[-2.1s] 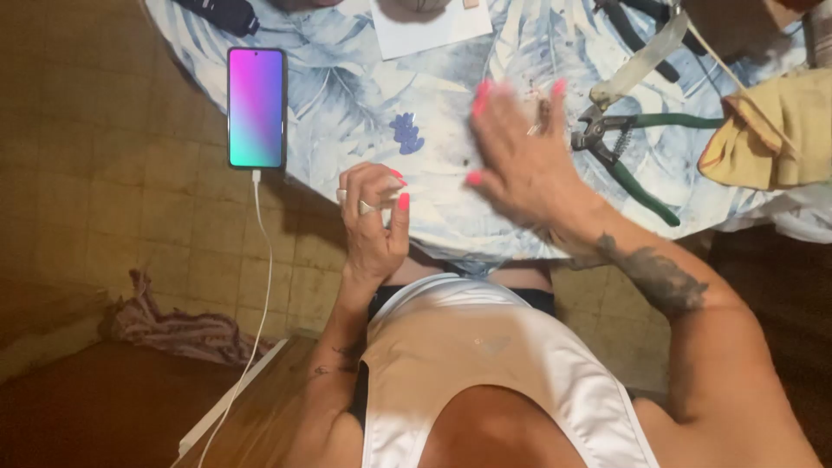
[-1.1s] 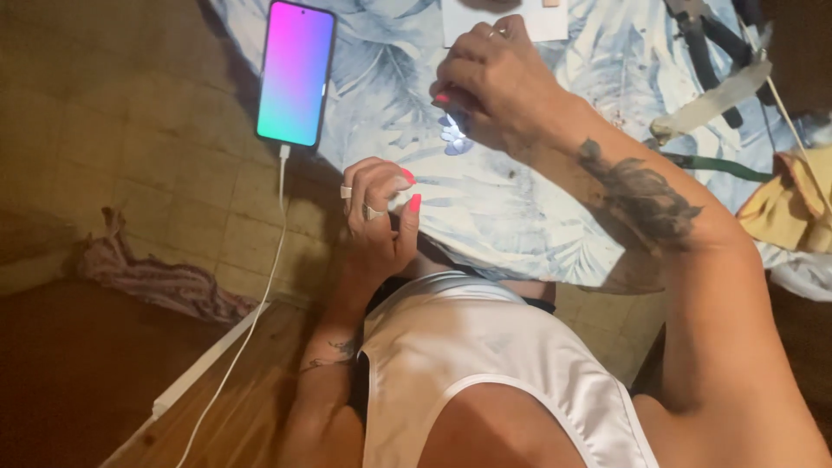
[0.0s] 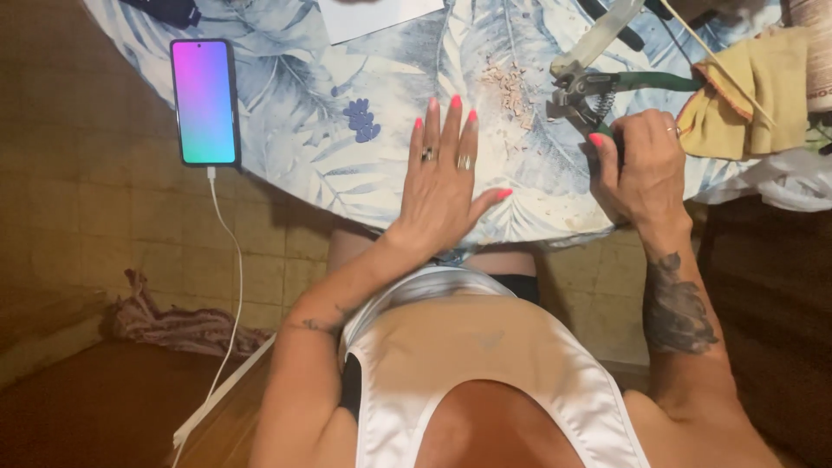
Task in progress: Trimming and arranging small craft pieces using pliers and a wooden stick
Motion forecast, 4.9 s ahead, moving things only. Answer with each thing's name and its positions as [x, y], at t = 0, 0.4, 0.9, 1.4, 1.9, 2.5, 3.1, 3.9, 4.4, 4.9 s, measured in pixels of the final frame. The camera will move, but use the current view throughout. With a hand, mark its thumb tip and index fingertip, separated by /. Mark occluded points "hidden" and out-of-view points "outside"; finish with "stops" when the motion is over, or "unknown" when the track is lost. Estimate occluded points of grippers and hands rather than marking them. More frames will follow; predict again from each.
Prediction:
green-handled tile nippers: [588, 101] [596, 106] [736, 66] [630, 69] [625, 66] [614, 87] [594, 103] [591, 103] [599, 99] [598, 107]
small blue tile piece: hidden hidden [468, 6] [482, 149] [457, 131] [444, 128] [456, 151] [455, 144] stops
left hand: [510, 190]/[474, 113] [432, 30]/[446, 26] [440, 41]/[443, 31] [471, 159]/[475, 150] [433, 140]/[456, 130] [428, 144]/[440, 124] [455, 155]/[460, 157] [459, 153]/[458, 135] [457, 156]/[455, 131] [463, 159]/[459, 135]
right hand: [601, 131]/[619, 137] [594, 143]/[618, 141] [761, 126]/[749, 133] [678, 110]/[671, 120] [674, 107]/[663, 122] [624, 121]/[646, 123] [604, 134]/[610, 104] [601, 132]/[604, 107] [606, 132]/[609, 110] [608, 141]/[604, 112]

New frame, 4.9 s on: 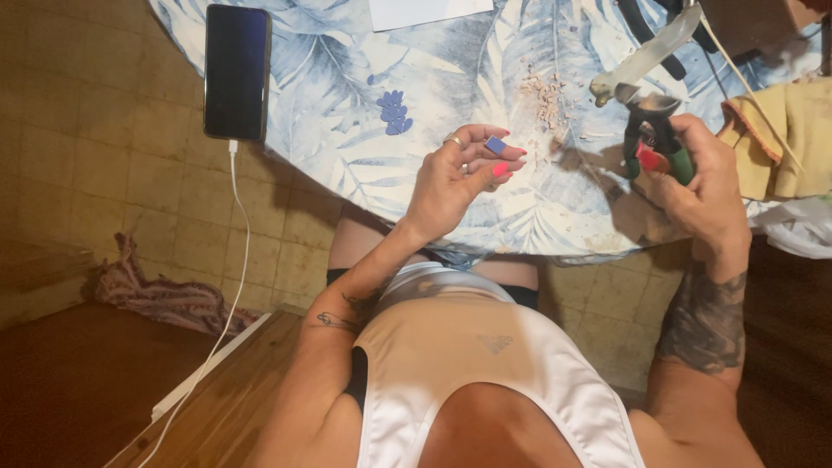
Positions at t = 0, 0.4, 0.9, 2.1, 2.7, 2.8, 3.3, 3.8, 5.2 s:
green-handled tile nippers: [651, 130] [615, 150] [611, 132] [644, 36] [633, 56] [635, 53] [634, 46] [624, 51] [599, 73]
small blue tile piece: [495, 144] [494, 150] [500, 165] [553, 55] hidden hidden hidden [551, 52] [556, 66]
left hand: [508, 165]/[505, 139] [503, 158]/[507, 141] [504, 172]/[513, 167] [552, 64]/[548, 52] [557, 80]/[555, 56] [565, 81]/[559, 56] [573, 83]/[569, 101] [546, 44]/[551, 69] [551, 58]/[521, 93]
right hand: [650, 166]/[649, 136] [619, 167]/[620, 144] [628, 156]/[627, 134] [590, 65]/[601, 55] [560, 96]/[585, 72] [573, 87]/[587, 73] [581, 78]/[588, 63] [631, 75]/[635, 50] [625, 92]/[626, 84]

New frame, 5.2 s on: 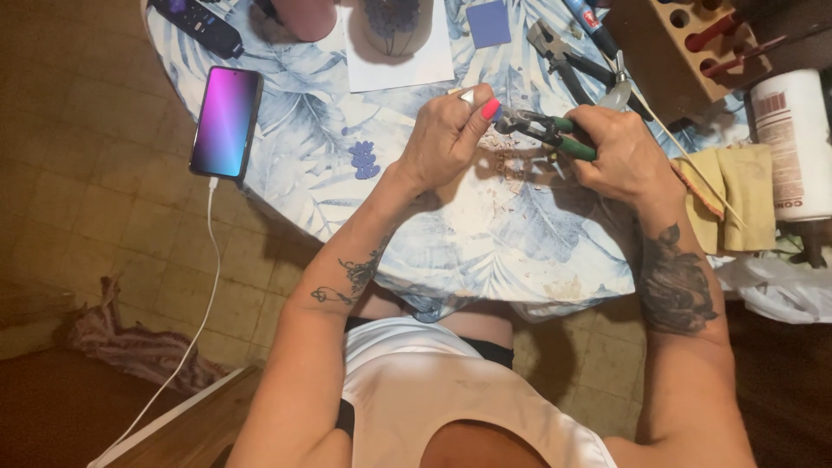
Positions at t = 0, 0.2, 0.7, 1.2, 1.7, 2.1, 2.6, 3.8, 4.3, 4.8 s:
green-handled tile nippers: [546, 129] [546, 128] [543, 126] [543, 126] [543, 126] [542, 128] [544, 132] [539, 147] [542, 136] [543, 137]
small blue tile piece: [498, 114] [498, 113] [496, 112] [497, 112] [498, 111] [494, 113] [499, 123] [500, 141] [500, 126] [499, 128]
left hand: [491, 106]/[470, 138] [491, 105]/[472, 135] [490, 103]/[476, 131] [488, 109]/[460, 144] [489, 106]/[460, 146] [486, 105]/[467, 142] [492, 117]/[494, 130] [495, 136]/[487, 150] [496, 121]/[491, 136] [493, 122]/[489, 139]
right hand: [571, 145]/[571, 138] [571, 146]/[572, 138] [569, 146]/[570, 134] [571, 147]/[562, 126] [566, 145]/[559, 125] [568, 137]/[577, 146] [561, 145]/[563, 123] [562, 157]/[563, 137] [564, 156]/[569, 136] [560, 151]/[571, 136]

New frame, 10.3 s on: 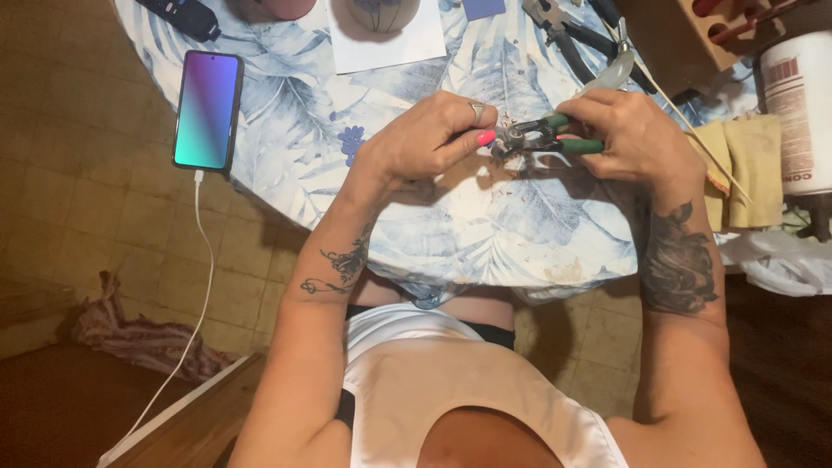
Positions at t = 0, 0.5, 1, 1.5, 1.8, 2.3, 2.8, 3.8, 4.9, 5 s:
green-handled tile nippers: [536, 135] [543, 114] [541, 114] [541, 110] [539, 111] [542, 113] [542, 115] [538, 118] [544, 112] [544, 112]
left hand: [492, 134]/[463, 144] [489, 92]/[461, 121] [475, 85]/[477, 107] [484, 94]/[483, 110] [485, 95]/[485, 112] [484, 93]/[484, 113] [480, 99]/[492, 102] [486, 106]/[492, 110] [488, 97]/[491, 111] [487, 99]/[490, 111]
right hand: [569, 143]/[558, 115] [578, 122]/[574, 113] [557, 126]/[556, 106] [556, 124]/[558, 108] [556, 124]/[562, 112] [553, 127]/[560, 109] [556, 127]/[561, 105] [557, 131]/[558, 105] [564, 124]/[566, 108] [564, 122]/[567, 108]

